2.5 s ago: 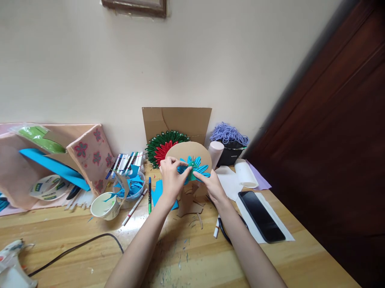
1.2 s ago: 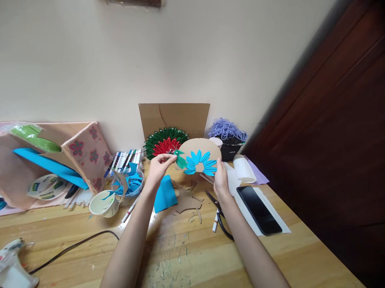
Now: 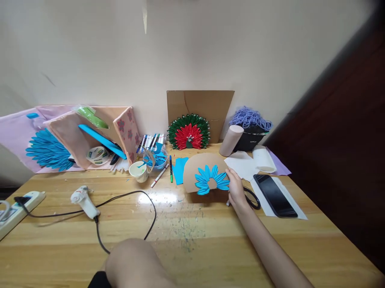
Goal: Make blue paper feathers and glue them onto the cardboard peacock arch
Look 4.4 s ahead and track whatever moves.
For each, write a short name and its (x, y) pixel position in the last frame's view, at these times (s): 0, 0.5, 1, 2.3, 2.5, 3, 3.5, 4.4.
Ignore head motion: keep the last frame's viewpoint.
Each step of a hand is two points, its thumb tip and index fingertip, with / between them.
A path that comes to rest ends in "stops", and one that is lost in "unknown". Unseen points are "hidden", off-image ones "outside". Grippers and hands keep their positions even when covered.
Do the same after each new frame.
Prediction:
cardboard arch with blue paper feathers: (208, 174) (231, 174) (214, 180) (184, 166) stops
blue paper sheet: (180, 170) (183, 169) (179, 159) (188, 203) (186, 206) (191, 203) (189, 199) (189, 199)
white marker with green tip: (229, 202) (229, 202) hidden (233, 190) (232, 190) (220, 195) (189, 189) (222, 214)
white marker cap: (228, 204) (228, 204) hidden (230, 203) (229, 202) (226, 214) (188, 206) hidden
right hand: (225, 168)/(224, 166) (254, 183)/(252, 179) (234, 183)/(233, 179) (236, 203)/(230, 201) (235, 199)/(232, 202) (226, 211)/(222, 210) (199, 215)/(188, 208) (199, 217)/(202, 219)

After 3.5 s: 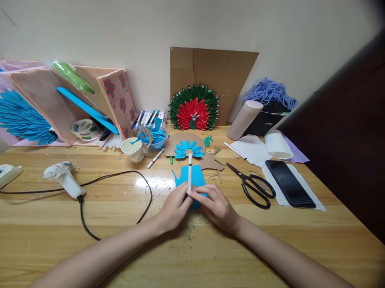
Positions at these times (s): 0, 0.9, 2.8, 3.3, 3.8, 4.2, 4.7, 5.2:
blue paper sheet: (191, 182) (191, 182) (193, 195) (194, 199) (193, 193) (199, 175) (198, 182) (198, 182)
white marker with green tip: (190, 172) (228, 199) (198, 181) (204, 184) (210, 186) (237, 199) (228, 222) (239, 198)
white marker cap: (189, 190) hidden hidden hidden hidden (164, 176) (160, 171) (160, 171)
left hand: (196, 194)/(197, 198) (204, 209)/(197, 210) unknown
right hand: (202, 200)/(190, 192) (203, 203)/(205, 205) (190, 189)/(192, 174) (197, 188)/(198, 175) (203, 188)/(206, 178) (215, 184)/(224, 183) (210, 205)/(216, 203) (221, 187)/(215, 183)

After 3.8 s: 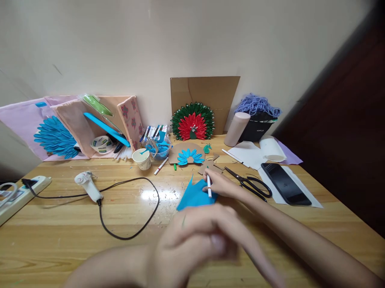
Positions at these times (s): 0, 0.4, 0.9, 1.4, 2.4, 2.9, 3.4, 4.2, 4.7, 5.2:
blue paper sheet: (196, 195) (200, 176) (199, 183) stops
white marker with green tip: (209, 186) (227, 191) (223, 212) (233, 194) (229, 197) (230, 200) (232, 195) (230, 196) (238, 196) (229, 196)
left hand: (207, 245)/(218, 254) (172, 185)/(172, 187) (208, 207)/(208, 182) (200, 201)/(208, 188) (198, 195)/(207, 186) stops
right hand: (204, 190)/(207, 181) (212, 184)/(221, 183) (209, 202)/(215, 201) (218, 186)/(214, 184) (214, 195)/(216, 194) (214, 201)/(217, 201) (215, 193)/(218, 194) (215, 194)/(216, 194) (221, 197)/(226, 199) (214, 194)/(215, 193)

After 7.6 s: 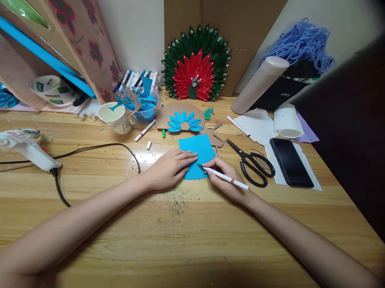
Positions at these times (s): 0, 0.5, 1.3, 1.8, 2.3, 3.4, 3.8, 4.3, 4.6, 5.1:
white marker with green tip: (224, 177) (226, 179) (230, 176) (231, 179) (224, 178) (228, 177) (236, 179) (223, 179) (224, 179) (225, 182)
right hand: (208, 171)/(205, 170) (208, 174)/(205, 173) (211, 169)/(208, 167) (211, 174)/(211, 174) (208, 171)/(205, 170) (211, 172)/(209, 172) (214, 176)/(216, 181) (208, 172)/(205, 170) (207, 174)/(204, 173) (207, 182)/(206, 184)

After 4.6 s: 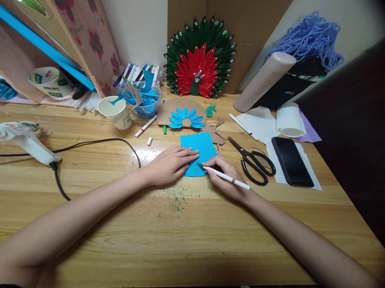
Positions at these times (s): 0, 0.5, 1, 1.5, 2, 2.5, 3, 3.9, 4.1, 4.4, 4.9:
white marker with green tip: (225, 177) (226, 179) (227, 178) (226, 175) (237, 177) (240, 175) (237, 176) (219, 180) (215, 181) (214, 184) (214, 191)
right hand: (208, 171)/(204, 170) (207, 179)/(206, 181) (208, 177)/(206, 179) (209, 169)/(206, 168) (214, 174)/(216, 179) (217, 171)/(217, 174) (215, 171)/(216, 174) (201, 174)/(199, 173) (200, 174)/(198, 171) (198, 176)/(196, 175) (198, 187)/(194, 187)

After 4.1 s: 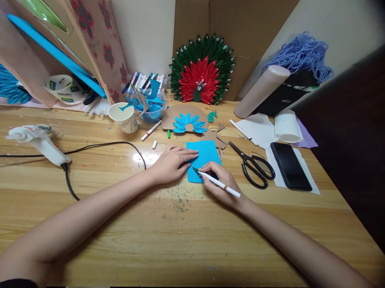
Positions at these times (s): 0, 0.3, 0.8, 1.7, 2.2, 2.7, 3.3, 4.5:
white marker with green tip: (218, 183) (217, 185) (217, 193) (226, 185) (222, 181) (218, 185) (218, 181) (227, 184)
right hand: (203, 176)/(201, 174) (202, 178)/(199, 177) (201, 188)/(198, 189) (207, 180)/(208, 183) (205, 173)/(203, 172) (201, 182)/(199, 182) (203, 174)/(201, 174) (208, 182)/(210, 187)

